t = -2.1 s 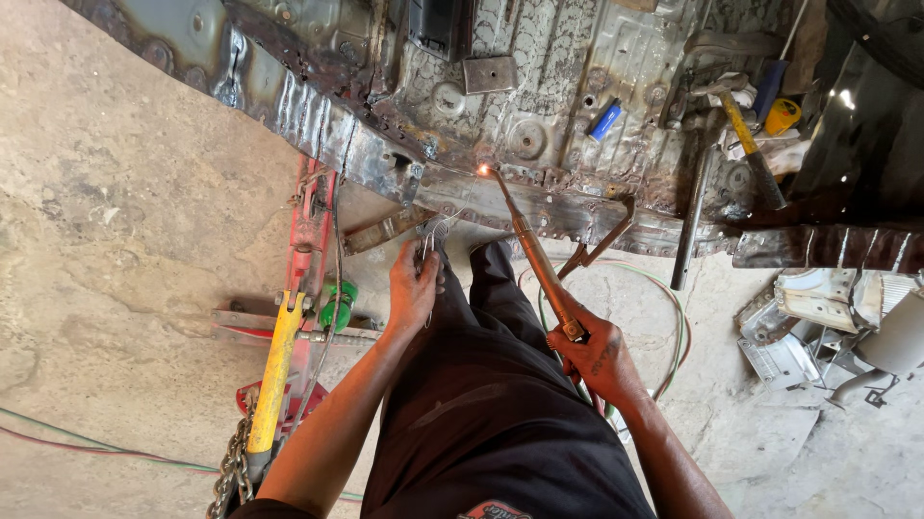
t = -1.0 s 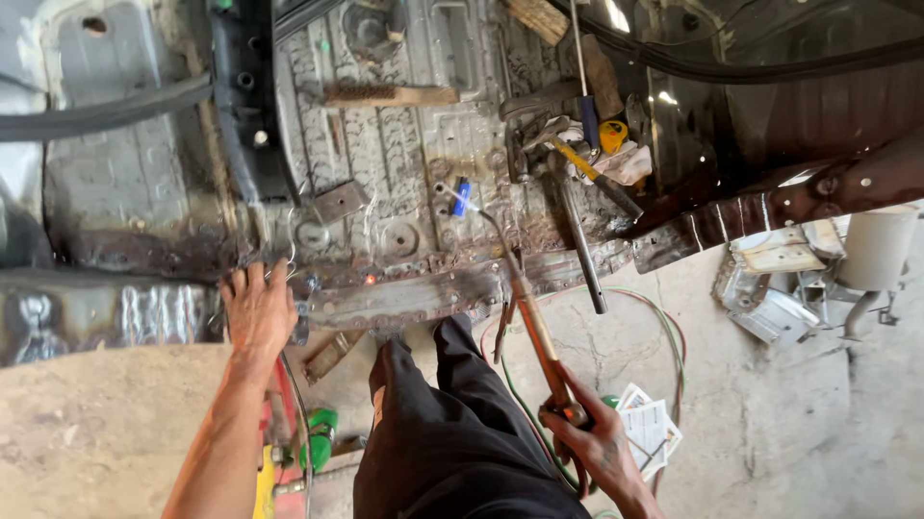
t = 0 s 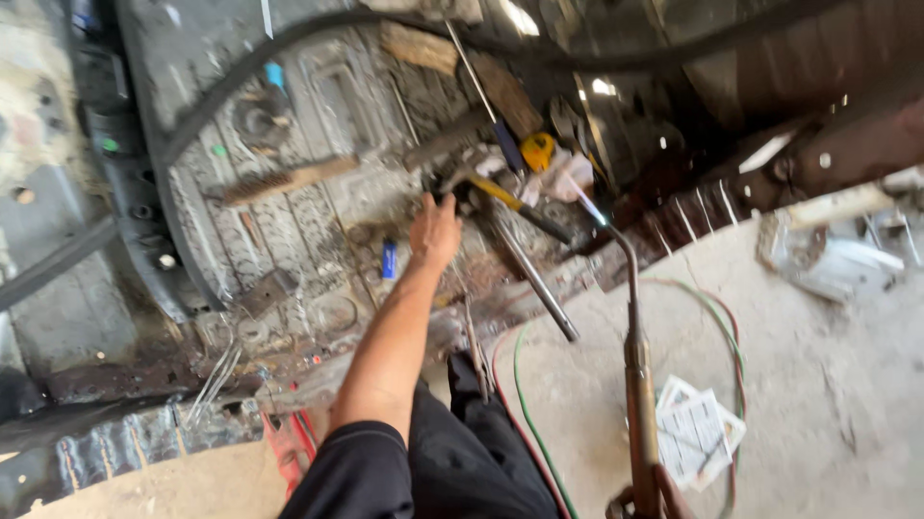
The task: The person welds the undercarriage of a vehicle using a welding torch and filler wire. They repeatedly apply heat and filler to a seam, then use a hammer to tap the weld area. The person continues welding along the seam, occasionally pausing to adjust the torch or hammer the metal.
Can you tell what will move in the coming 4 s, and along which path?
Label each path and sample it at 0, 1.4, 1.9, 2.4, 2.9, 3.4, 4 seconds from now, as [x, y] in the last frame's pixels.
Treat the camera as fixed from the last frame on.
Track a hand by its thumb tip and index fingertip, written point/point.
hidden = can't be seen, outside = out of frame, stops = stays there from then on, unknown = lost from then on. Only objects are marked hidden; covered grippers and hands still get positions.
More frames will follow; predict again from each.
brass gas welding torch: [640, 378] [616, 361] [576, 364] [534, 367] [539, 404] [608, 407] [618, 379]
hammer with dark steel handle: [528, 271] [528, 271] [528, 271] [528, 271] [528, 271] [528, 271] [487, 275]
left hand: [463, 214]/[453, 187] [528, 391]/[525, 386] [358, 341]/[361, 338] [245, 300]/[222, 281] [393, 335]/[396, 320] [571, 287]/[551, 284] [514, 282]/[505, 285]

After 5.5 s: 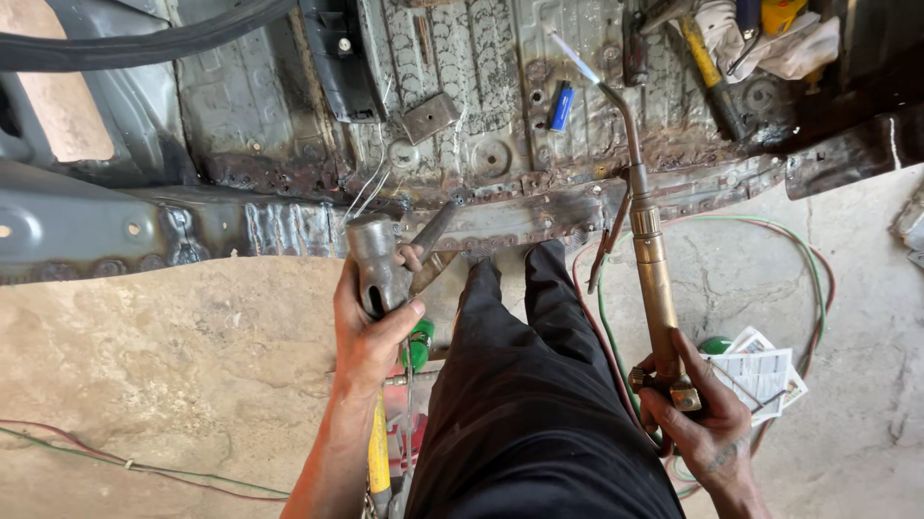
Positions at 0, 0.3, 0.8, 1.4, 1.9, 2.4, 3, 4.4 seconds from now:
brass gas welding torch: [654, 274] [642, 270] [626, 265] [600, 286] [583, 286] [593, 279] [594, 273] [552, 269]
hammer with dark steel handle: [409, 257] [425, 248] [469, 221] [474, 249] [481, 260] [498, 281] [414, 281] [359, 237]
left hand: [417, 305]/[396, 257] [428, 302]/[410, 255] [468, 293]/[458, 260] [467, 322]/[458, 283] [476, 336]/[476, 295] [486, 350]/[484, 311] [488, 350]/[485, 314] [486, 334]/[478, 295]
right hand: [650, 399]/[678, 334] [648, 400]/[673, 337] [638, 387]/[656, 322] [628, 404]/[637, 338] [615, 389]/[619, 327] [625, 392]/[632, 327] [632, 384]/[636, 320] [598, 354]/[592, 300]

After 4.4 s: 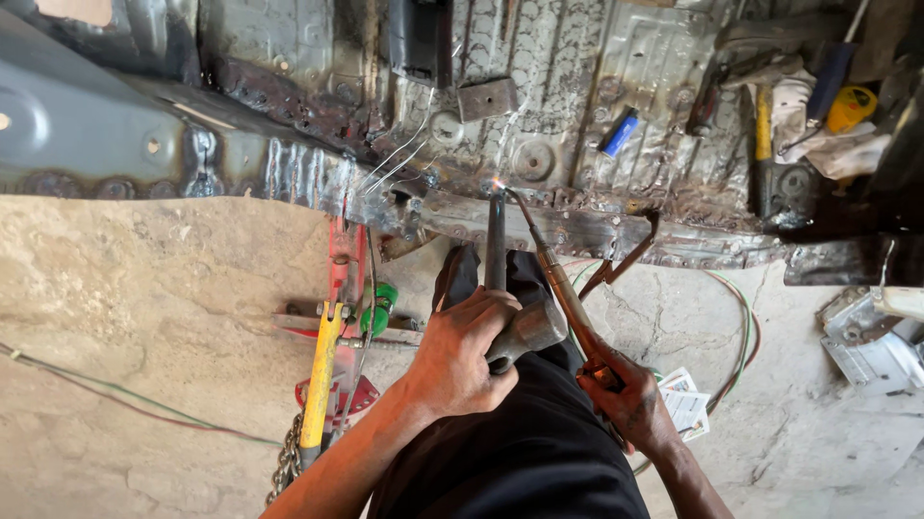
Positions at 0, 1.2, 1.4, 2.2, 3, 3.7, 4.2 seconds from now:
brass gas welding torch: [560, 288] [556, 313] [559, 315] [544, 301] [536, 301] stops
hammer with dark steel handle: [495, 281] [501, 276] [508, 275] [539, 265] [531, 260] stops
left hand: [508, 355]/[515, 317] [485, 348]/[508, 307] [493, 343]/[517, 305] [543, 357]/[566, 316] [529, 342]/[550, 297] stops
right hand: [583, 382]/[590, 330] [566, 402]/[576, 349] [569, 399]/[578, 346] [563, 387]/[569, 334] [562, 389]/[556, 338] stops

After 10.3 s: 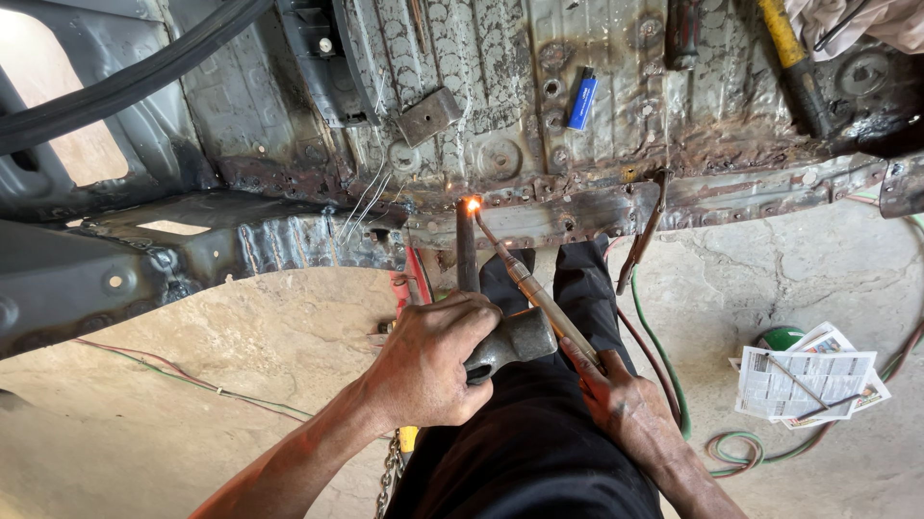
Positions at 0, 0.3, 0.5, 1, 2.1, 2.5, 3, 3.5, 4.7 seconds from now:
brass gas welding torch: [541, 298] [541, 298] [542, 298] [542, 298] [542, 297] [543, 297] [542, 297] [543, 297] [561, 293]
right hand: [584, 387]/[563, 332] [583, 387]/[564, 333] [585, 390]/[566, 333] [586, 390]/[566, 333] [585, 387]/[565, 332] [585, 387]/[565, 332] [586, 388]/[566, 331] [587, 386]/[566, 330] [601, 395]/[594, 341]

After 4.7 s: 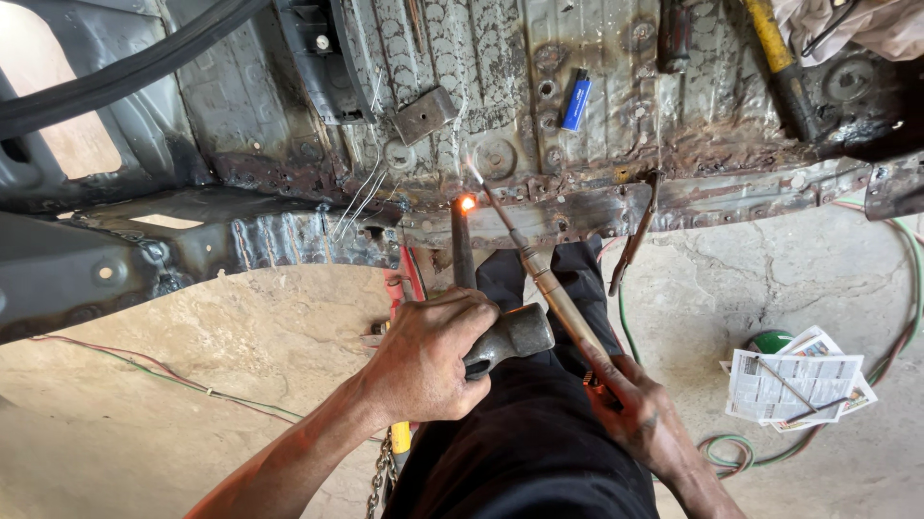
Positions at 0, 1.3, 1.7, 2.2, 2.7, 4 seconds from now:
brass gas welding torch: [553, 293] [602, 315] [608, 318] [714, 301] [766, 291] [755, 294]
hammer with dark steel handle: [465, 284] [442, 328] [404, 339] [447, 216] [516, 122] [535, 83]
left hand: [478, 366]/[489, 319] [462, 385]/[470, 346] [422, 384]/[423, 346] [491, 306]/[494, 268] [550, 205]/[559, 182] [558, 180]/[574, 157]
right hand: [591, 394]/[584, 341] [618, 436]/[629, 379] [622, 437]/[638, 385] [683, 406]/[729, 366] [707, 378]/[762, 336] [713, 377]/[766, 329]

